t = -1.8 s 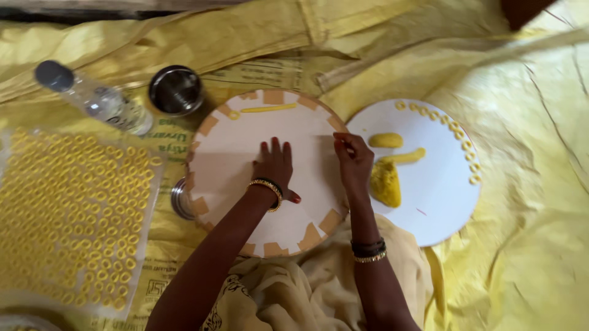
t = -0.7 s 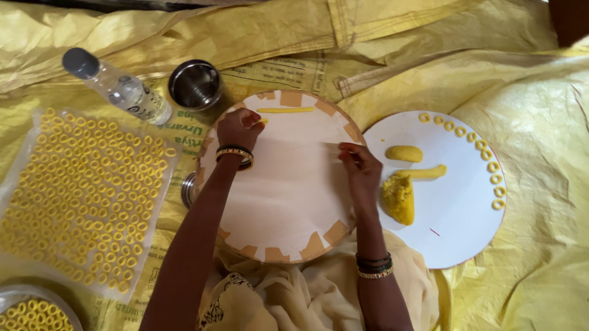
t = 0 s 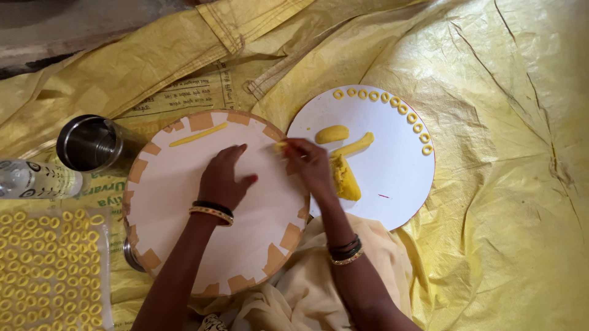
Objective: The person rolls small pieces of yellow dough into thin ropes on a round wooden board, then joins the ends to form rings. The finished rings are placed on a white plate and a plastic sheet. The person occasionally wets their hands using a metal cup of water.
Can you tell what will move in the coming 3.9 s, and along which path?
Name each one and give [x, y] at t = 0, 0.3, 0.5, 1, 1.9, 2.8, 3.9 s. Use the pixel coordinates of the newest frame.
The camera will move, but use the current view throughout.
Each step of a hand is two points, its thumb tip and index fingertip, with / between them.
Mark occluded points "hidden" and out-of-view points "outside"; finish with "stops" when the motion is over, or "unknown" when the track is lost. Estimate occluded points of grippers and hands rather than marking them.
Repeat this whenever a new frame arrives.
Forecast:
small yellow dough ring: [281, 145] [330, 133] [351, 151] [403, 198] [398, 165] stops
left hand: [257, 176]/[244, 141] [241, 217]/[211, 160] [230, 227]/[200, 167] [217, 246]/[189, 186] [227, 224]/[196, 167] [226, 209]/[197, 153] [213, 222]/[183, 163]
right hand: [287, 150]/[284, 143] [338, 135]/[338, 128] [360, 151]/[363, 146] [410, 188]/[415, 184] [315, 92]/[310, 124] [253, 73]/[261, 102] [261, 116]/[276, 100]

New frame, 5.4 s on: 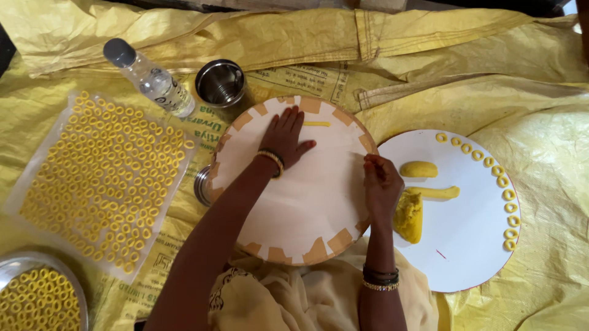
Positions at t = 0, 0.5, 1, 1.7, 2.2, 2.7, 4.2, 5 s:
thin yellow dough rope: [302, 123] [298, 145] [296, 154] [292, 129] [290, 178] [291, 135] [283, 175] [282, 179]
left hand: [315, 141]/[301, 110] [312, 159]/[293, 125] [305, 184]/[292, 148] [306, 118]/[286, 88] [300, 215]/[282, 177] [303, 117]/[285, 86] [287, 197]/[272, 161] [295, 207]/[279, 168]
right hand: [368, 164]/[368, 158] [356, 174]/[357, 167] [344, 165]/[343, 158] [345, 155]/[345, 148] [341, 171]/[342, 164] [349, 156]/[349, 149] [330, 160]/[331, 153] [341, 161]/[341, 155]

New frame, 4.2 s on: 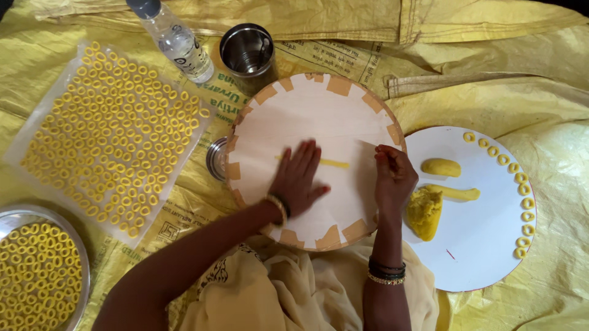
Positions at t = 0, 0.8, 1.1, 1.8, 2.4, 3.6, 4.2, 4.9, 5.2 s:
thin yellow dough rope: [312, 161] [315, 167] [320, 140] [320, 177] [330, 136] [333, 178] [338, 134] [339, 132] [340, 139]
left hand: [328, 187]/[316, 148] [338, 199]/[325, 157] [368, 138]/[348, 101] [367, 220]/[353, 176] [383, 136]/[369, 98] [385, 226]/[374, 180] [396, 137]/[383, 99] [398, 131]/[385, 93] [369, 151]/[358, 112]
right hand: [380, 155]/[381, 148] [392, 158]/[392, 151] [399, 152]/[400, 145] [402, 158]/[402, 152] [408, 148]/[409, 142] [413, 159]/[414, 152] [413, 150]/[414, 143] stops

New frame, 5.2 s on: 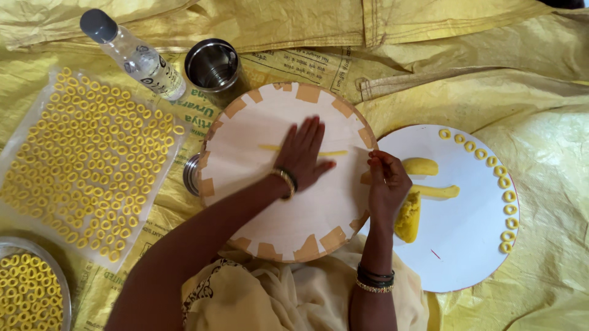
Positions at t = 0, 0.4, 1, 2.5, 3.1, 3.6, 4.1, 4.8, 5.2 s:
thin yellow dough rope: [303, 151] [298, 174] [296, 159] [284, 149] [277, 178] [287, 126] [277, 181] [285, 147] [279, 172]
left hand: [333, 162]/[319, 122] [323, 208]/[315, 165] [298, 169]/[289, 131] [287, 156]/[269, 116] [272, 207]/[258, 166] [286, 118]/[268, 82] [269, 210]/[256, 169] [278, 158]/[268, 121] [300, 193]/[289, 152]
right hand: [375, 160]/[376, 153] [372, 163]/[372, 156] [368, 159]/[368, 152] [353, 153]/[353, 147] [356, 159]/[356, 152] [359, 153]/[359, 146] [357, 159]/[357, 153] [360, 154]/[360, 147] [357, 157]/[357, 151]

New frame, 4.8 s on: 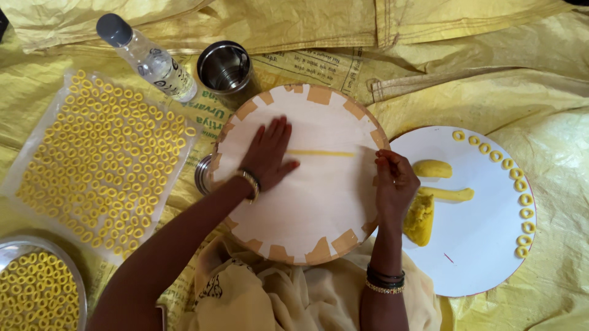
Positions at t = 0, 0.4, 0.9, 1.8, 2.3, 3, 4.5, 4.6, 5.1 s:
thin yellow dough rope: [303, 152] [301, 174] [307, 150] [304, 143] [300, 186] [303, 174] [316, 161] [316, 161] [310, 163]
left hand: [296, 163]/[286, 125] [319, 199]/[308, 157] [333, 148]/[322, 109] [348, 126]/[330, 85] [346, 229]/[335, 183] [357, 210]/[351, 166] [381, 186]/[371, 143] [376, 192]/[368, 147] [258, 271]/[254, 247]
right hand: [381, 160]/[381, 153] [378, 164]/[378, 158] [380, 159]/[380, 152] [381, 159]/[380, 152] [385, 166]/[385, 160] [392, 165]/[393, 158] [401, 182]/[401, 175] [403, 188]/[407, 179] [392, 246]/[402, 236]

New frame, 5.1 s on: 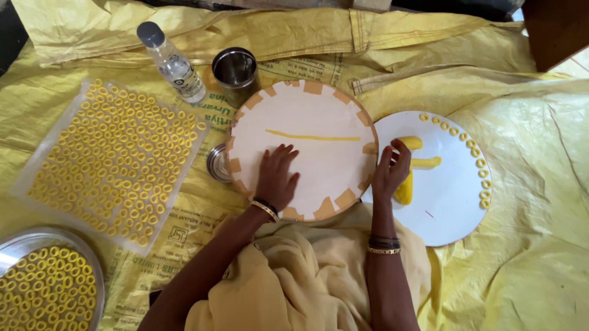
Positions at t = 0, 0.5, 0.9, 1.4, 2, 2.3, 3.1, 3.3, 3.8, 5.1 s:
left hand: [297, 174]/[296, 152] [214, 266]/[207, 249] [191, 314]/[185, 308] [144, 328]/[148, 309] [114, 152]/[145, 118] [150, 109]/[181, 103] [141, 67]/[166, 61] [139, 69]/[163, 63] [132, 73]/[156, 67] [138, 69]/[162, 65]
right hand: [388, 148]/[394, 141] [376, 223]/[381, 215] [369, 312]/[369, 307] outside/[336, 328] [281, 273]/[286, 267] [287, 203]/[293, 191] [197, 53]/[214, 31] [192, 73]/[205, 52] [183, 89]/[196, 68] [175, 70]/[188, 48]

